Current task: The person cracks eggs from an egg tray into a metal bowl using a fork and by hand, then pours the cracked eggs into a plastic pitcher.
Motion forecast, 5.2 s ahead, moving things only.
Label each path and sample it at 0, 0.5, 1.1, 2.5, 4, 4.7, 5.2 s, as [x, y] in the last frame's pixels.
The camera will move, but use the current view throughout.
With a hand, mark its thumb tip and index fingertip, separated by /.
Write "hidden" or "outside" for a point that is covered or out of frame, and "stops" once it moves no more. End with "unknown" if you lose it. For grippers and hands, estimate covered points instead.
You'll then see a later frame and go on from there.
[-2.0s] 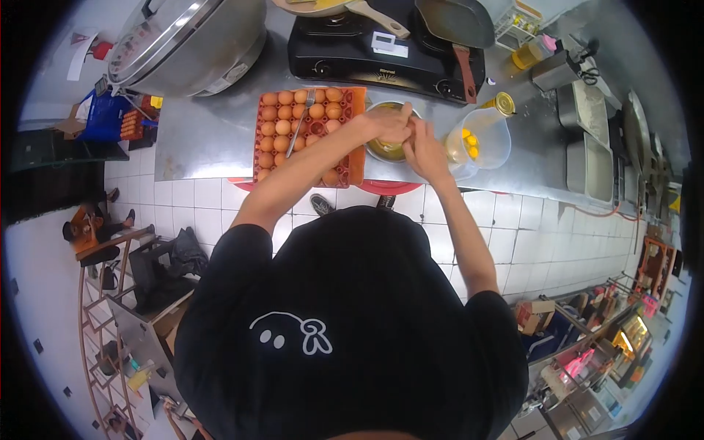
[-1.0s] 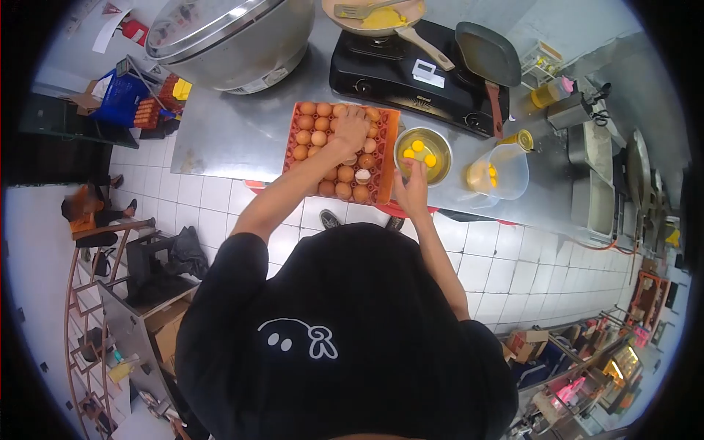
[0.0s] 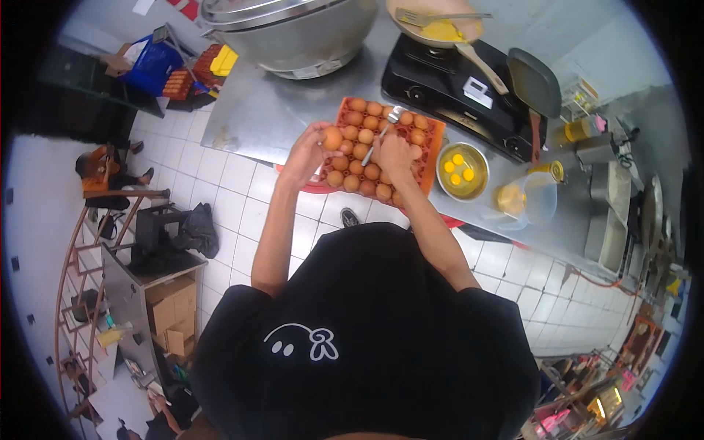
metal fork: [381, 135] [379, 128] [375, 133] [386, 157] [386, 157] [386, 157] [383, 135]
brown egg: [331, 137] [338, 136] [363, 134] [467, 170] [415, 135] [401, 132] [401, 132]
brown egg: [406, 118] [406, 118] [406, 118] [406, 118] [406, 118] [392, 109] [332, 150]
left hand: [325, 130]/[332, 122] [329, 123]/[342, 121] [354, 123]/[367, 123] [476, 165]/[469, 180] [408, 127]/[401, 117] [396, 109]/[393, 99] [319, 144]/[329, 135]
right hand: [378, 135]/[387, 140] [387, 128]/[392, 123] [384, 153]/[384, 148] [473, 169]/[479, 163] [416, 138]/[426, 126] [402, 159]/[405, 153] [379, 141]/[387, 140]

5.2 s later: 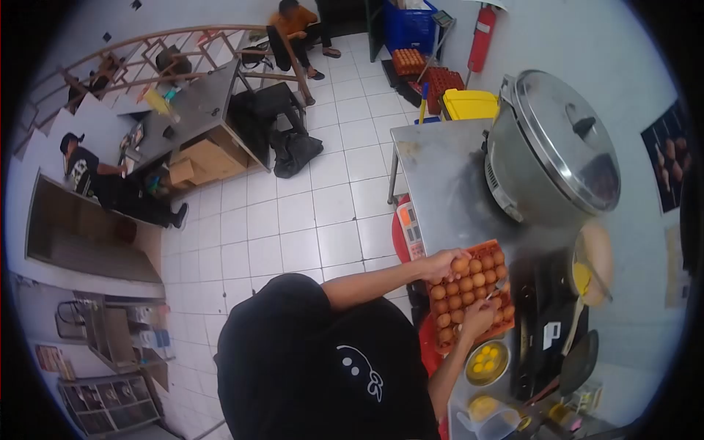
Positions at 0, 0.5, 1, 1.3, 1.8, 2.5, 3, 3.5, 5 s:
brown egg: [460, 265] [477, 275] [486, 282] [485, 283] [474, 289] [488, 374] [491, 367] [496, 370] hidden
left hand: [462, 254]/[471, 257] [483, 264]/[489, 270] [494, 264]/[499, 280] [495, 266]/[499, 281] [483, 286]/[480, 282] [493, 379]/[486, 370] [498, 371]/[489, 364] [497, 375]/[503, 362] [515, 304]/[513, 301]
right hand: [484, 296]/[485, 299] [475, 314]/[479, 307] [482, 317]/[485, 311] [481, 318]/[480, 314] [480, 303]/[483, 301] [489, 379]/[496, 375] [494, 372]/[499, 369] [492, 381]/[503, 376] [492, 367]/[499, 374]

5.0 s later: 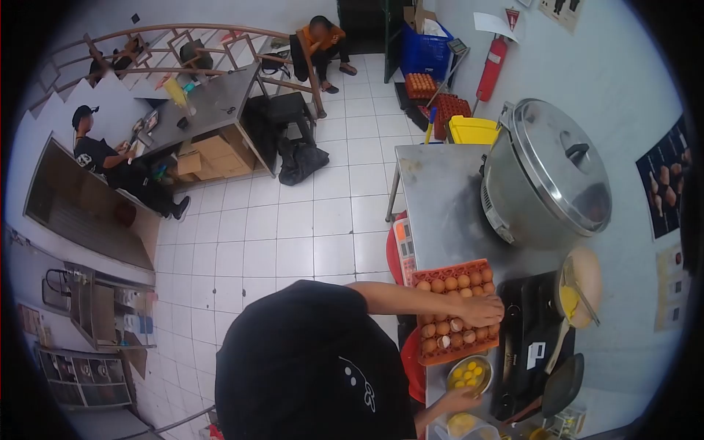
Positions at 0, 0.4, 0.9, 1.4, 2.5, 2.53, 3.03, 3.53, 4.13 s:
round metal bowl: [470, 376] [468, 377] [470, 381] outside outside outside outside outside [473, 381]
left hand: [500, 316]/[499, 314] [460, 287]/[459, 294] [460, 277]/[459, 286] [459, 280]/[460, 288] [486, 359]/[494, 354] [488, 373]/[500, 369] [474, 383]/[493, 386] [447, 323]/[455, 325] [420, 315]/[438, 320]
right hand: [475, 381]/[481, 389] [457, 388]/[453, 389] [458, 390]/[456, 387] outside outside outside outside outside [460, 389]/[457, 387]

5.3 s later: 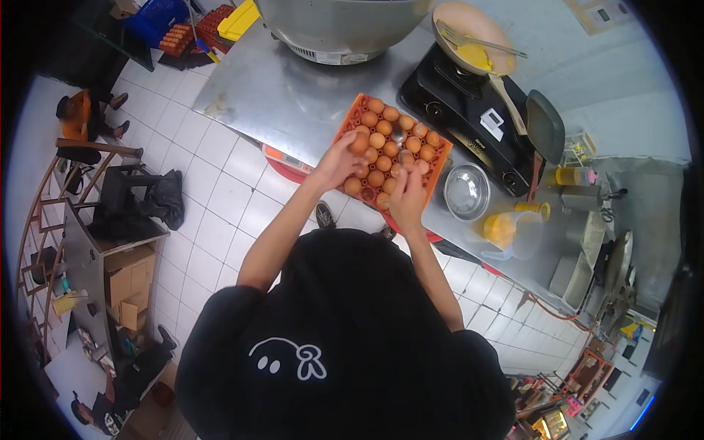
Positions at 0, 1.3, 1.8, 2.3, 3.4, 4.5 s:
brown egg: [359, 142] [437, 175] [479, 198] [476, 188] [384, 197] hidden
left hand: [354, 130]/[367, 133] [438, 169]/[434, 171] [485, 199]/[473, 201] [480, 184]/[466, 175] [385, 215]/[382, 193] [378, 197]/[379, 189]
right hand: [402, 167]/[402, 164] [445, 182]/[444, 167] [479, 202]/[481, 194] [477, 188]/[478, 183] [382, 206]/[394, 184] [399, 134]/[400, 139]

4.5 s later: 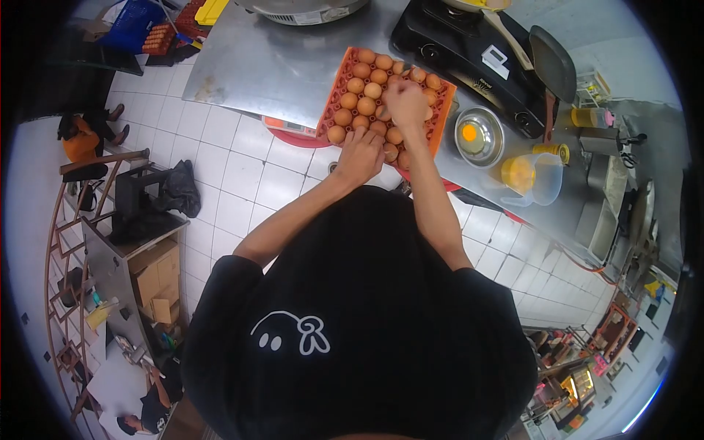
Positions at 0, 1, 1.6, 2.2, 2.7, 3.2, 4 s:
metal fork: [394, 86] [407, 94] [419, 93] [406, 96] stops
brown egg: [377, 129] [369, 95] [370, 95] [467, 141] [480, 133] [486, 136] [482, 140]
left hand: [381, 148]/[381, 140] [363, 84]/[381, 80] [368, 84]/[382, 89] [479, 135]/[469, 133] [492, 133]/[472, 129] [500, 137]/[488, 123] [501, 152]/[501, 138]
right hand: [394, 80]/[396, 86] [412, 135]/[409, 131] [416, 109]/[414, 113] [482, 143]/[480, 131] [491, 133]/[494, 130] [494, 143]/[501, 135] [493, 157]/[506, 149]

